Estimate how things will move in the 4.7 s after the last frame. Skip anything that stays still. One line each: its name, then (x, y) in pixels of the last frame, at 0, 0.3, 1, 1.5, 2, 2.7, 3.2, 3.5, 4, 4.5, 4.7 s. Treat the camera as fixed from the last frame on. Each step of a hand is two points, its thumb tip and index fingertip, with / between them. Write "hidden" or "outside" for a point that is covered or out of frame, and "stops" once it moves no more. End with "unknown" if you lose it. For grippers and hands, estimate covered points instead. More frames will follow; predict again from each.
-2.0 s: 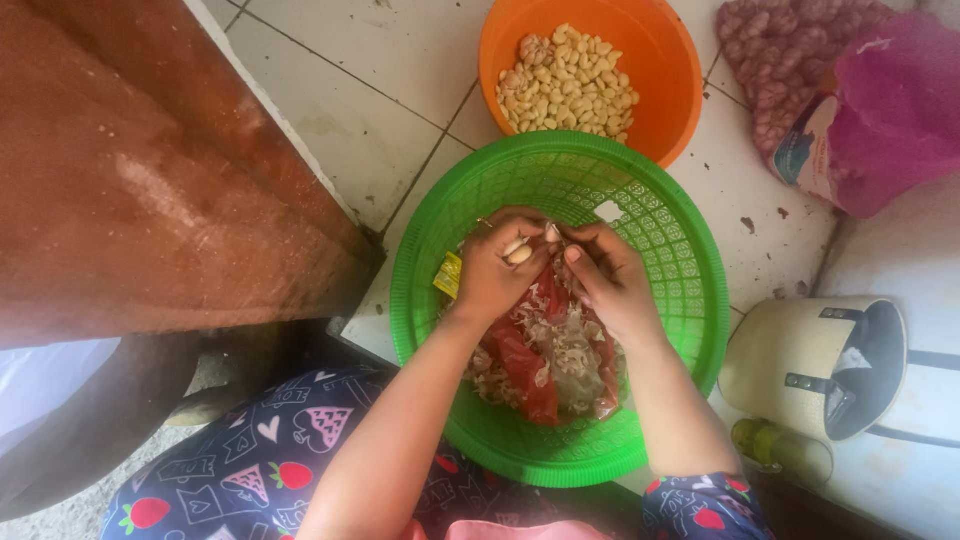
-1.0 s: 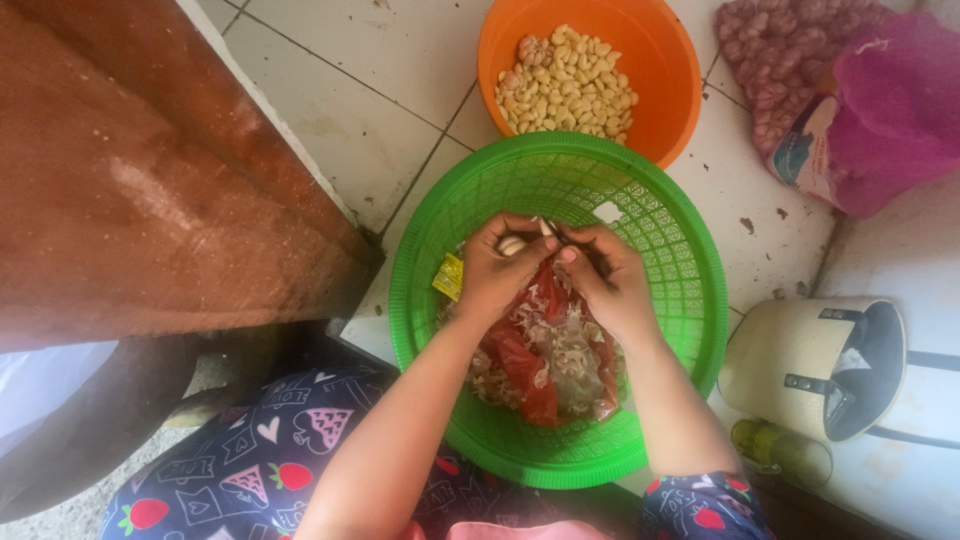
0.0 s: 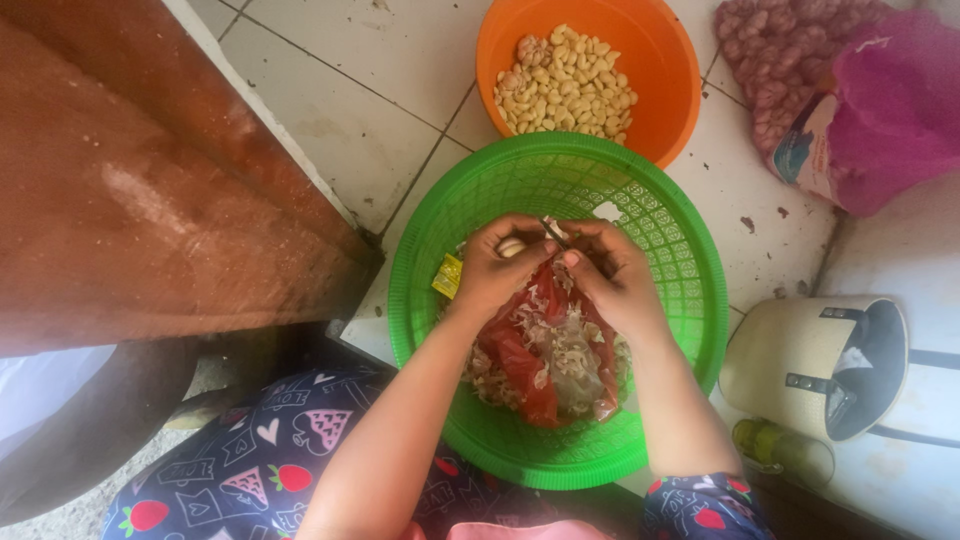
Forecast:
small black-handled knife: (569, 249) (567, 243) (575, 248) (584, 242) hidden hidden (690, 211) (601, 240) (576, 258) stops
partial garlic bulb: (511, 247) (508, 248) (509, 249) (513, 248) (511, 264) (527, 296) (527, 279) (531, 260) (538, 247) stops
garlic clove: (549, 226) (544, 234) (549, 235) (553, 235) (533, 225) (564, 269) hidden hidden hidden hidden hidden
left hand: (550, 245)/(547, 230) (548, 245)/(540, 231) (548, 244)/(545, 225) (549, 243)/(550, 221) (523, 223)/(535, 207) (562, 254)/(558, 259) (538, 237)/(548, 251) (517, 216)/(539, 225) (528, 224)/(543, 218) (528, 226)/(538, 219) (526, 228)/(534, 218)
right hand: (568, 257)/(565, 229) (564, 253)/(557, 235) (582, 250)/(572, 245) (593, 245)/(581, 242) (605, 242)/(590, 228) (556, 284)/(569, 260) (657, 199)/(686, 162) (566, 257)/(565, 244) (540, 274)/(555, 255) (541, 270)/(554, 249) (547, 263)/(552, 245)

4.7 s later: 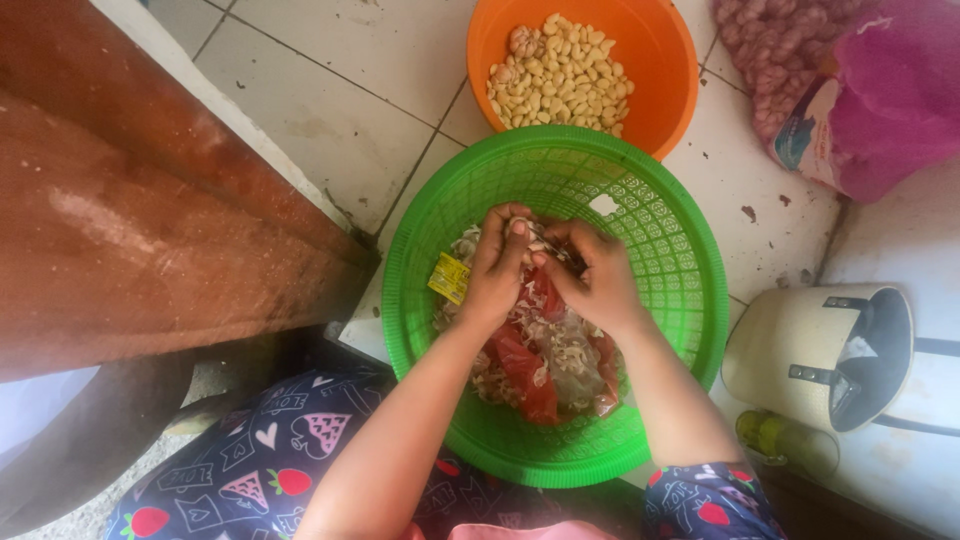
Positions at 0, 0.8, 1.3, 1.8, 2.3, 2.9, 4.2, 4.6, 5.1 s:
small black-handled knife: (567, 252) (582, 235) (592, 224) (580, 238) (562, 239) (560, 247) (582, 230) (573, 239) (589, 235)
partial garlic bulb: (533, 241) (526, 244) (526, 262) (516, 259) (506, 242) (502, 240) (518, 247) (516, 244) (509, 242)
garlic clove: hidden (553, 238) (558, 216) (533, 227) (531, 232) hidden (556, 230) (551, 244) (543, 238)
left hand: (522, 222)/(530, 211) (507, 223)/(516, 215) (531, 230)/(536, 228) (532, 232)/(531, 220) (534, 235)/(536, 231) (533, 240)/(536, 233) (548, 238)/(550, 218) (550, 246)/(547, 237) (550, 253)/(525, 207)
right hand: (543, 257)/(549, 239) (567, 237)/(556, 225) (565, 227)/(566, 214) (563, 249)/(560, 216) (558, 253)/(551, 221) (553, 256)/(550, 233) (580, 238)/(579, 233) (575, 249)/(574, 244) (586, 245)/(584, 230)

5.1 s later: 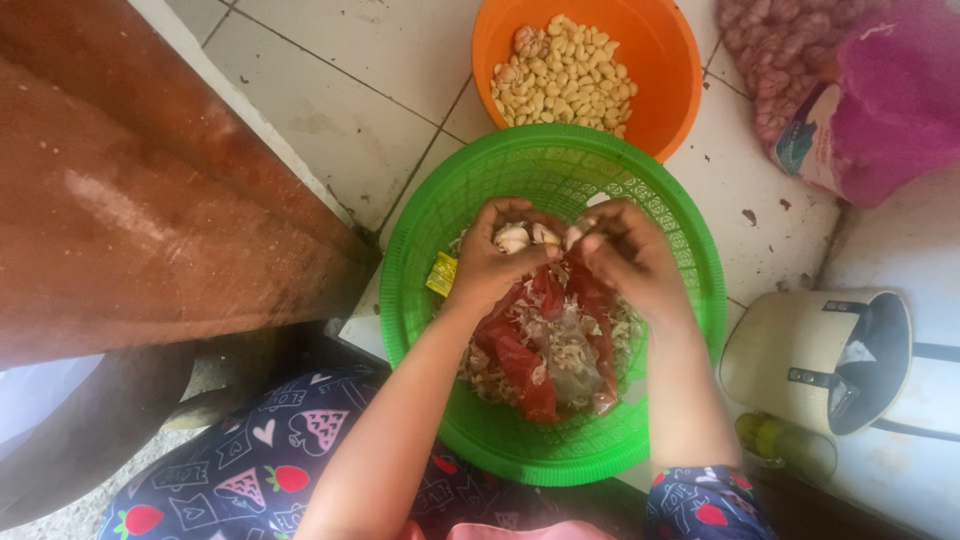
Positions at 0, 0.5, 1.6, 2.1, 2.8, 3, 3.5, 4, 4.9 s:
small black-handled knife: (591, 233) (562, 243) (566, 234) (566, 239) (579, 233) (587, 229) (589, 248) hidden hidden
partial garlic bulb: (511, 239) (508, 241) (505, 238) (505, 236) (505, 236) (487, 229) (502, 250) (528, 270) (525, 228)
garlic clove: (545, 235) (538, 235) (541, 223) (536, 228) (540, 230) (519, 216) (516, 219) hidden hidden
left hand: (551, 250)/(528, 205) (551, 250)/(526, 210) (543, 238)/(520, 199) (546, 240)/(533, 223) (535, 228)/(542, 213) (513, 214)/(517, 201) (509, 210)/(513, 218) (539, 230)/(553, 244) (519, 216)/(533, 209)
right hand: (587, 243)/(586, 227) (563, 254)/(552, 230) (570, 241)/(555, 221) (568, 246)/(553, 226) (582, 239)/(567, 221) (587, 235)/(571, 217) (558, 253)/(562, 254) (562, 240)/(564, 237) (529, 250)/(548, 220)

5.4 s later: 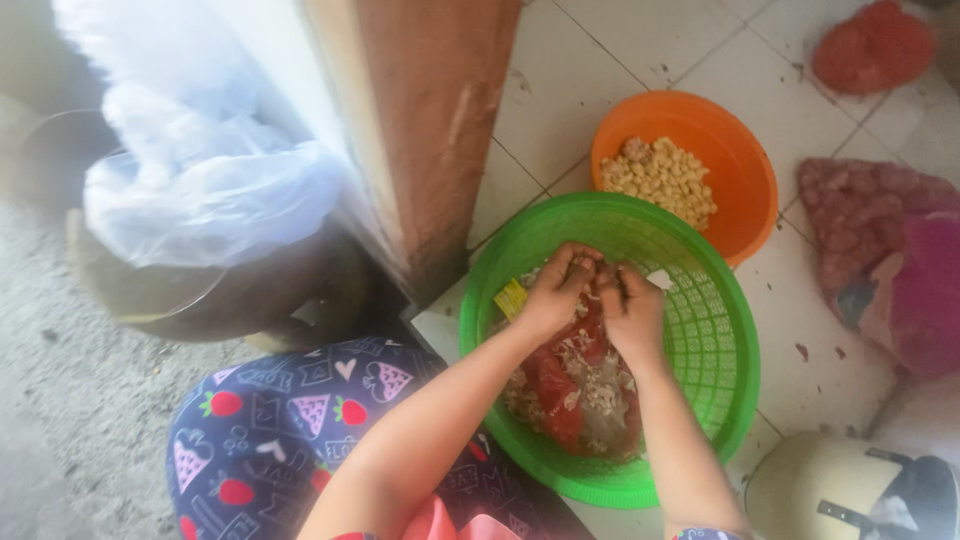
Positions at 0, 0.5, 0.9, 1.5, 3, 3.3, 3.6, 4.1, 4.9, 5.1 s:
small black-handled knife: hidden (647, 320) (628, 355) (510, 358) (507, 347) (498, 346) (505, 358) (515, 378) (582, 324) (573, 336)
partial garlic bulb: (586, 272) (572, 314) (559, 353) (478, 347) (471, 357) (464, 356) (464, 362) (467, 354) (481, 366) (483, 363)
garlic clove: hidden (617, 328) (600, 345) (491, 324) (497, 336) (490, 335) (492, 351) (500, 347) (519, 353) (519, 351)
left hand: (588, 263)/(597, 259) (566, 302)/(586, 290) (589, 355)/(598, 310) (485, 328)/(483, 328) (503, 345)/(491, 343) (494, 344)/(486, 341) (493, 358)/(486, 352) (494, 350)/(506, 331) (517, 370)/(524, 338) (519, 372)/(522, 331)
right hand: (612, 277)/(605, 275) (630, 318)/(619, 315) (609, 335)/(608, 297) (514, 374)/(503, 338) (506, 358)/(503, 343) (501, 360)/(500, 348) (510, 368)/(512, 362) (522, 384)/(523, 377) (582, 340)/(580, 306) (573, 353)/(582, 306)

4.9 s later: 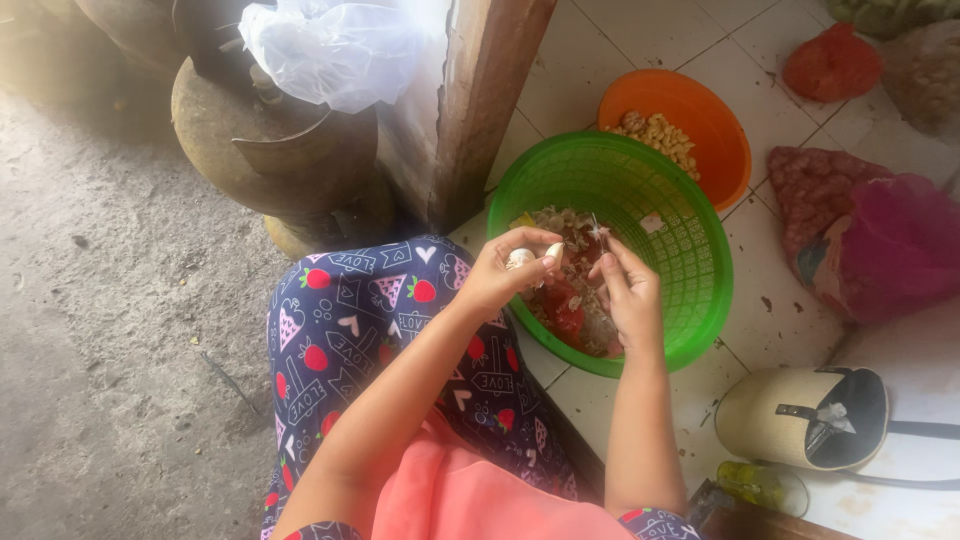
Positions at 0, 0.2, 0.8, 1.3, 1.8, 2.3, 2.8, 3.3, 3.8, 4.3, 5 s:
small black-handled knife: (603, 245) (595, 251) (562, 264) (563, 258) (559, 264) (561, 259) (564, 262) (571, 258) (573, 259) (577, 260) (614, 246)
left hand: (552, 261)/(558, 242) (552, 264)/(556, 237) (556, 265)/(550, 249) (555, 263)/(544, 254) (552, 262)/(540, 251) (550, 262)/(538, 253) (552, 262)/(553, 249) (541, 249)/(542, 231) (551, 259)/(541, 239) (549, 256)/(544, 246) (557, 249)/(549, 249)
right hand: (603, 254)/(602, 232) (596, 261)/(605, 228) (566, 271)/(561, 247) (569, 267)/(559, 260) (563, 271)/(555, 251) (567, 268)/(558, 257) (567, 269)/(562, 245) (577, 265)/(565, 246) (579, 269)/(566, 252) (585, 267)/(574, 253) (590, 253)/(596, 240)

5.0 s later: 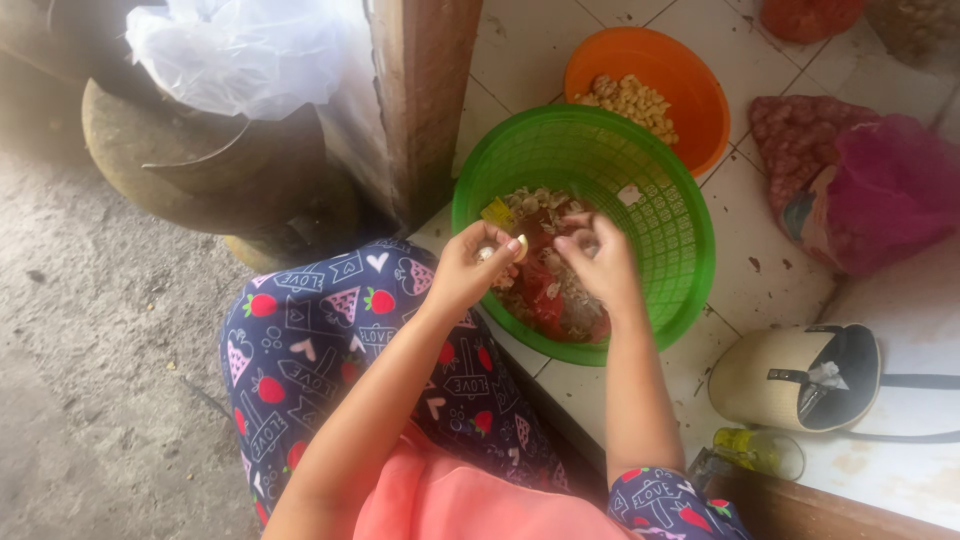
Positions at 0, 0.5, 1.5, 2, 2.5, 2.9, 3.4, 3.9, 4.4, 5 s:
small black-handled knife: (581, 233) (605, 194) (562, 223) (540, 237) (541, 265) (516, 269) (509, 254) (507, 261) (512, 262) (504, 247)
partial garlic bulb: (486, 253) (494, 255) (485, 224) (482, 232) hidden hidden hidden hidden hidden hidden
garlic clove: (519, 246) (575, 198) hidden hidden hidden hidden hidden hidden hidden hidden
garlic clove: hidden hidden hidden hidden (513, 239) (502, 235) (490, 242) (483, 238) (487, 240) (494, 248)
left hand: (517, 245)/(510, 245) (518, 242)/(520, 246) (489, 217)/(501, 206) (494, 236)/(496, 224) (505, 246)/(518, 247) (498, 238)/(512, 228) (498, 245)/(499, 240) (494, 245)/(496, 249) stops
right hand: (556, 243)/(562, 228) (577, 198)/(577, 199) (490, 241)/(501, 227) (511, 242)/(506, 244) (513, 245)/(515, 230) (497, 264)/(505, 242) (512, 263)/(507, 232) (511, 273)/(506, 244) (516, 273)/(512, 253) (509, 258)/(507, 251)

